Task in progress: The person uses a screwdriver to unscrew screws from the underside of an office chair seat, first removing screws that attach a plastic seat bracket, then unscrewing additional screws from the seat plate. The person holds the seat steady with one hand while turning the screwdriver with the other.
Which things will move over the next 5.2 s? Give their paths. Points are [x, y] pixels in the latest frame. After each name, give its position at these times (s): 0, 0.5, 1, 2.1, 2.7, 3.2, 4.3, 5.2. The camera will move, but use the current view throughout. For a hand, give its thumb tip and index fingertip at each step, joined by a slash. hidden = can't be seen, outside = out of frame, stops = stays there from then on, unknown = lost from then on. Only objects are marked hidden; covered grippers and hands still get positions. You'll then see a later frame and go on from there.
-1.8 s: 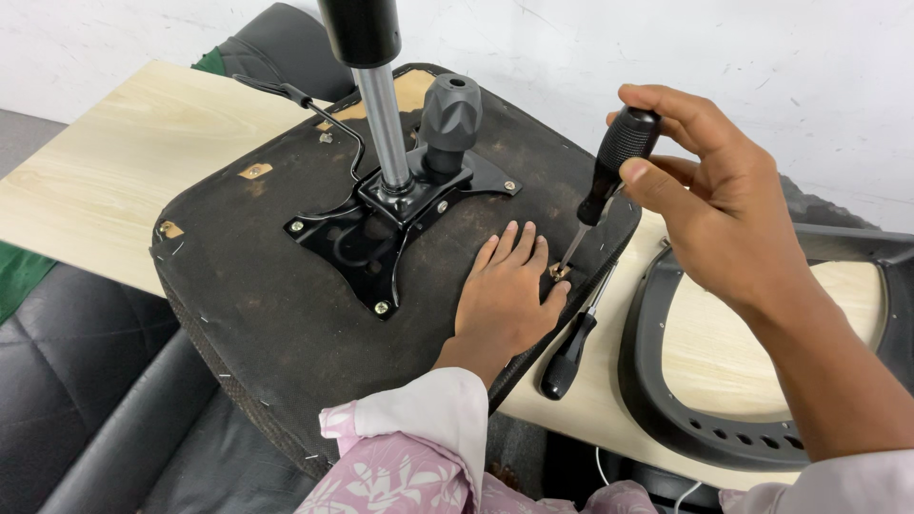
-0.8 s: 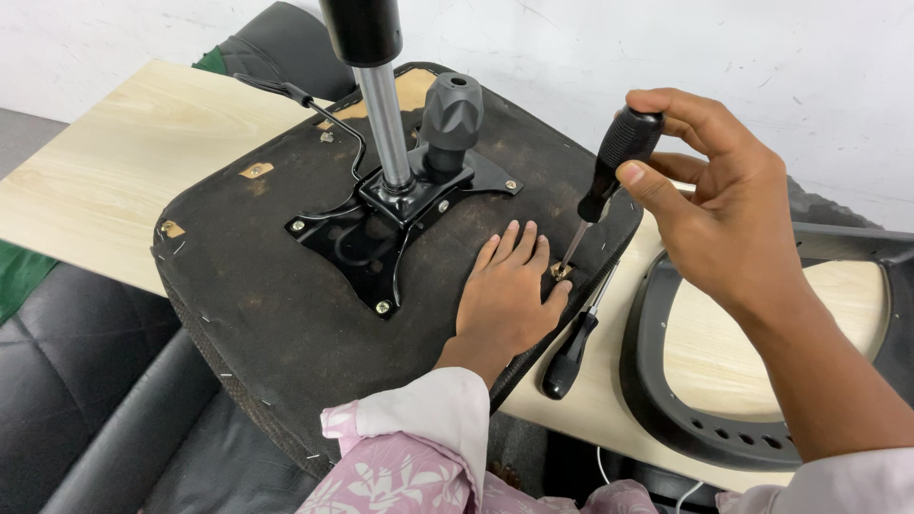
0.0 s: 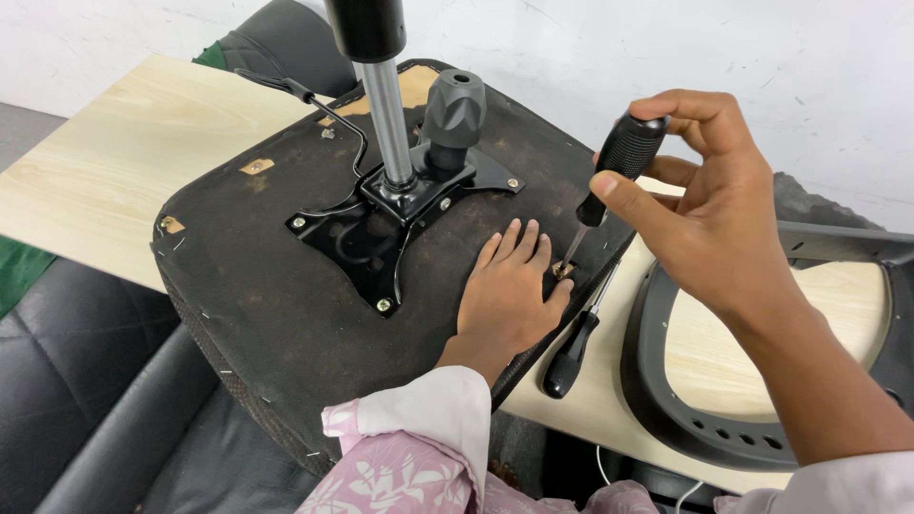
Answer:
left hand: [565, 284]/[542, 236] [565, 283]/[542, 233] [564, 282]/[543, 224] [574, 278]/[543, 211] [571, 278]/[531, 264] [569, 279]/[534, 220] [564, 273]/[560, 262] [569, 270]/[555, 253]
right hand: [598, 177]/[636, 104] [617, 169]/[634, 103] [623, 162]/[645, 105] [625, 162]/[638, 100] [631, 163]/[644, 106] [637, 166]/[647, 100] [621, 159]/[629, 92] [601, 167]/[624, 97]

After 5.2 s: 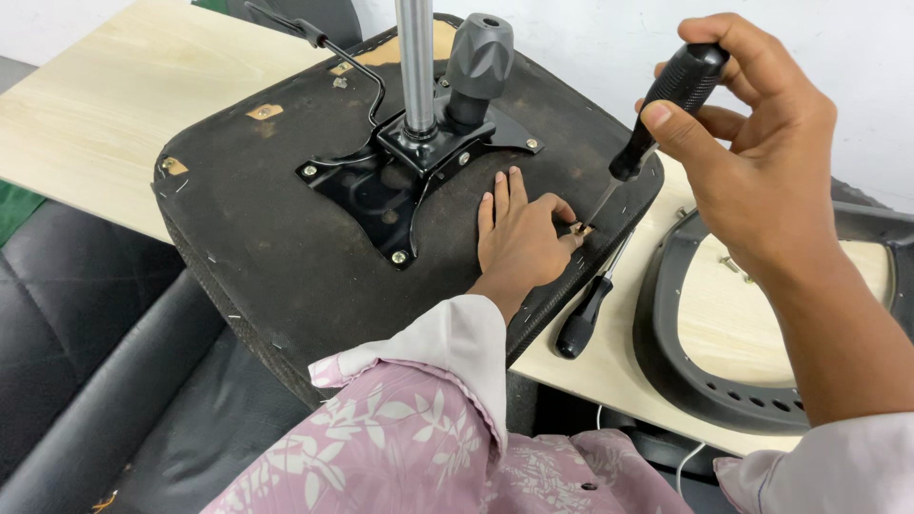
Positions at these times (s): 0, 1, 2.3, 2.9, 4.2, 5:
black ribbed-handle screwdriver: [643, 138] [626, 128] [637, 122] [649, 118] [647, 122] [643, 130]
left hand: [583, 237]/[569, 220] [576, 248]/[576, 240] [562, 245]/[568, 237] [568, 241]/[565, 234] [581, 237]/[565, 235] [577, 238]/[565, 235]
right hand: [646, 109]/[681, 30] [653, 110]/[671, 39] [647, 95]/[680, 29] [679, 97]/[698, 33] [659, 107]/[673, 41] [654, 109]/[680, 50]

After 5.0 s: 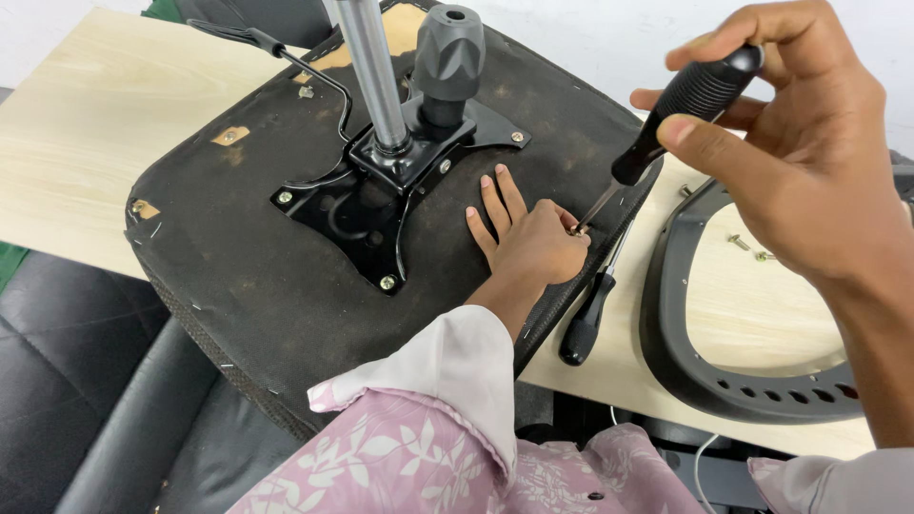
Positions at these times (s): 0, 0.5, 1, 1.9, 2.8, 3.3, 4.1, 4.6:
black ribbed-handle screwdriver: [651, 144] [647, 143] [637, 145] [640, 126] [629, 120] [630, 120] [642, 126] [640, 123]
right hand: [663, 118]/[692, 50] [661, 115]/[678, 48] [649, 121]/[661, 57] [681, 97]/[680, 23] [656, 107]/[664, 23] [663, 89]/outside [668, 111]/[674, 29] [680, 105]/[679, 31]

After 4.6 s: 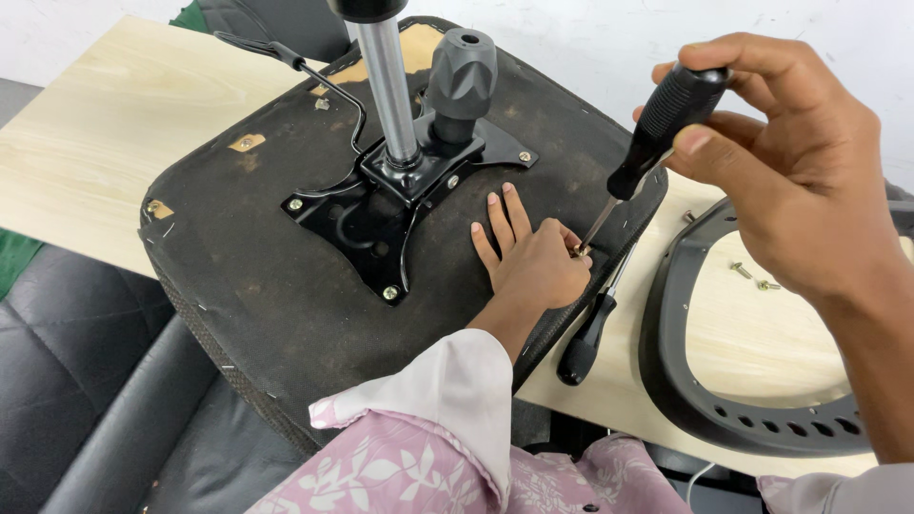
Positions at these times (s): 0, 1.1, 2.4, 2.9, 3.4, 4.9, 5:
black ribbed-handle screwdriver: [646, 154] [664, 164] [635, 169] [625, 143] [634, 152] [631, 151] [623, 147]
left hand: [587, 260]/[570, 249] [585, 264]/[557, 197] [571, 263]/[574, 216] stops
right hand: [685, 139]/[684, 71] [647, 154]/[700, 142] [652, 178]/[628, 156] [619, 121]/[637, 80] [625, 123]/[628, 87] [639, 120]/[649, 48] [648, 119]/[646, 43]

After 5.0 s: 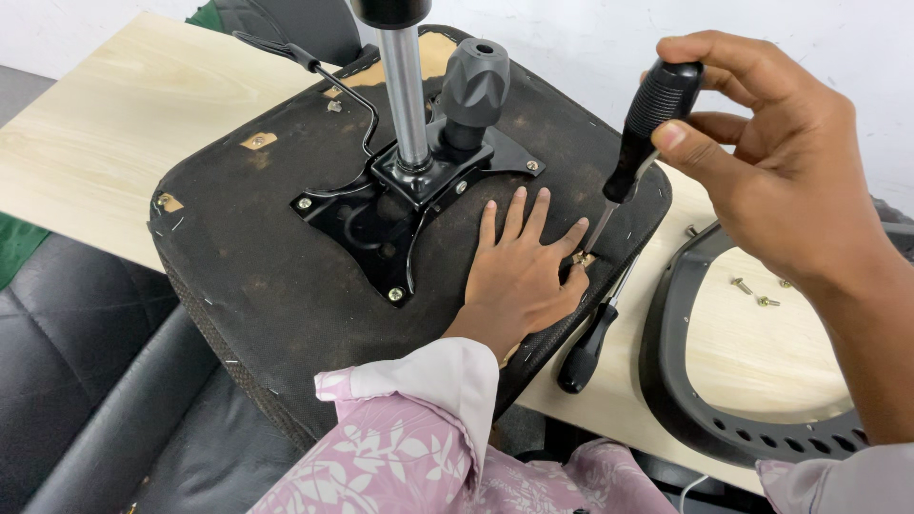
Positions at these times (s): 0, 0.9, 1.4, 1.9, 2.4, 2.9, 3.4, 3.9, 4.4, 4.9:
black ribbed-handle screwdriver: [633, 158] [630, 155] [651, 144] [736, 144] [698, 169] [638, 211] [624, 241] [620, 240] [596, 273] [588, 286]
brass screw: [580, 258] [581, 258] [577, 251] [573, 249] [560, 235] stops
left hand: [580, 269]/[583, 221] [583, 267]/[584, 221] [583, 269]/[581, 227] [569, 254]/[573, 247] [556, 244]/[557, 210] [505, 375]/[501, 346] [499, 459]/[487, 364] [494, 445]/[496, 366] [497, 434]/[497, 359] [517, 397]/[507, 351]
right hand: [658, 132]/[658, 59] [650, 130]/[651, 53] [669, 119]/[701, 28] [792, 120]/[857, 44] [745, 157]/[810, 65] [659, 199]/[692, 97] [650, 229]/[685, 131] [645, 227]/[683, 131] [625, 263]/[660, 170] [612, 292]/[640, 198]

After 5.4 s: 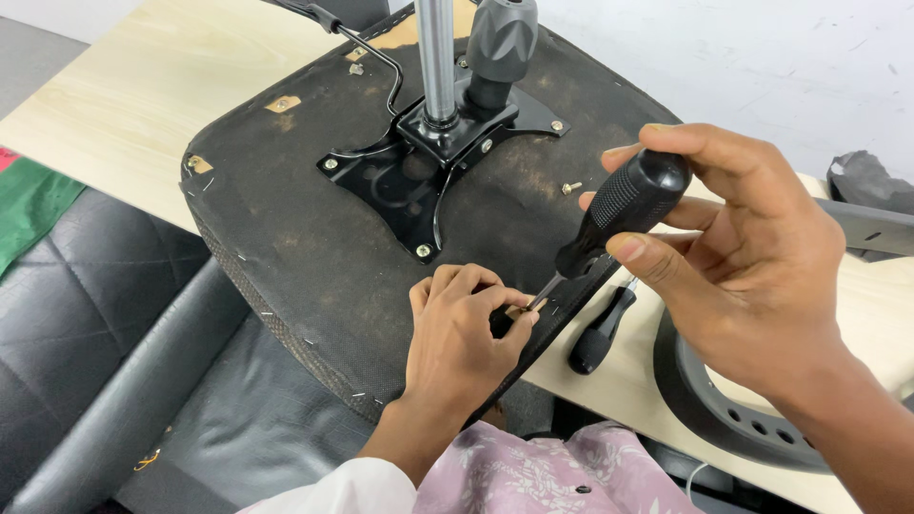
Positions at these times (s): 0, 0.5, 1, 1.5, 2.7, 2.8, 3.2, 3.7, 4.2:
black ribbed-handle screwdriver: [598, 228] [573, 245] [582, 264] [597, 249] [586, 272] [586, 271] [587, 275] [590, 281] [593, 269]
brass screw: [524, 311] [529, 310] [535, 313] [534, 313] [539, 316] stops
right hand: [626, 237]/[653, 138] [582, 269]/[590, 184] [576, 286]/[592, 223] [603, 261]/[626, 195] [615, 289]/[608, 232] [617, 285]/[604, 232] [621, 283]/[598, 222] [606, 295]/[587, 224] [612, 286]/[602, 219]

